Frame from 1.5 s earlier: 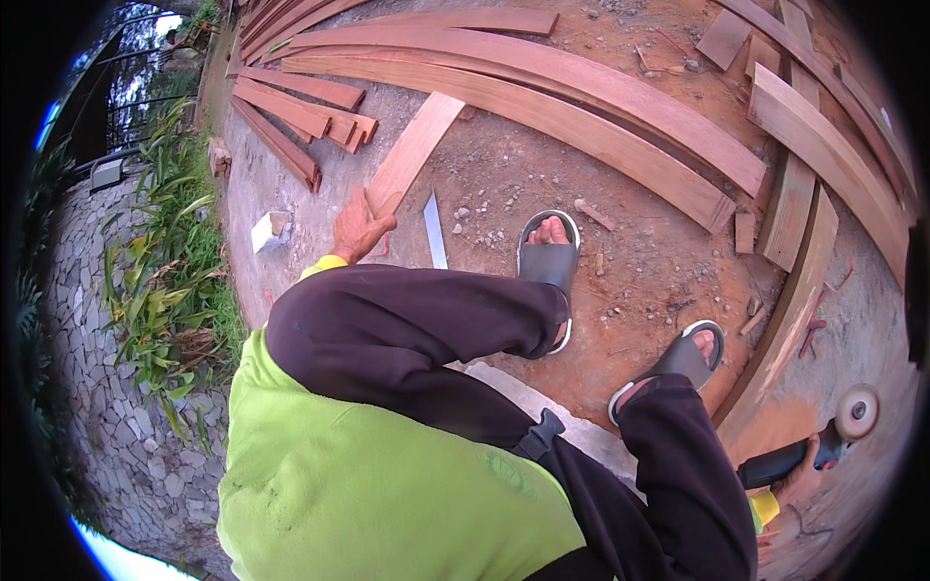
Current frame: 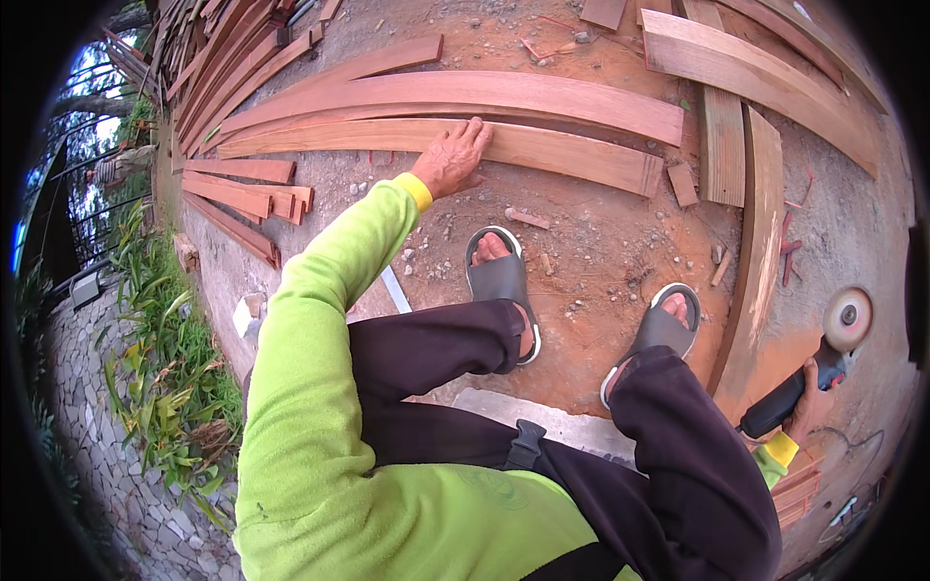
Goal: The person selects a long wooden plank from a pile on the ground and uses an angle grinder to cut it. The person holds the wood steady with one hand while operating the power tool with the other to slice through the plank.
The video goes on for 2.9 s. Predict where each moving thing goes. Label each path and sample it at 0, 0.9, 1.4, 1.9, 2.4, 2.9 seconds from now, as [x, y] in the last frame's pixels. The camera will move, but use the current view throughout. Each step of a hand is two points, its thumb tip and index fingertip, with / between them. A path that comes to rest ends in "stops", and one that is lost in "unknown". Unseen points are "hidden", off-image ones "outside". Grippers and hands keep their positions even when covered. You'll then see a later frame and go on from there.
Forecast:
angle grinder: [817, 369] [818, 397] [807, 391] [810, 398] [809, 396] [808, 388]
long light-brown wooden plank: [443, 138] [627, 180] [614, 180] [609, 180] [629, 199] [655, 176]
left hand: [479, 178]/[486, 126] [644, 215]/[669, 155] [616, 211]/[615, 157] [579, 191]/[588, 147] [595, 219]/[609, 165] [623, 208]/[624, 142]
right hand: [810, 355]/[818, 356] [814, 387]/[817, 394] [804, 384]/[806, 388] [806, 389]/[810, 396] [802, 388]/[805, 395] [802, 378]/[804, 385]

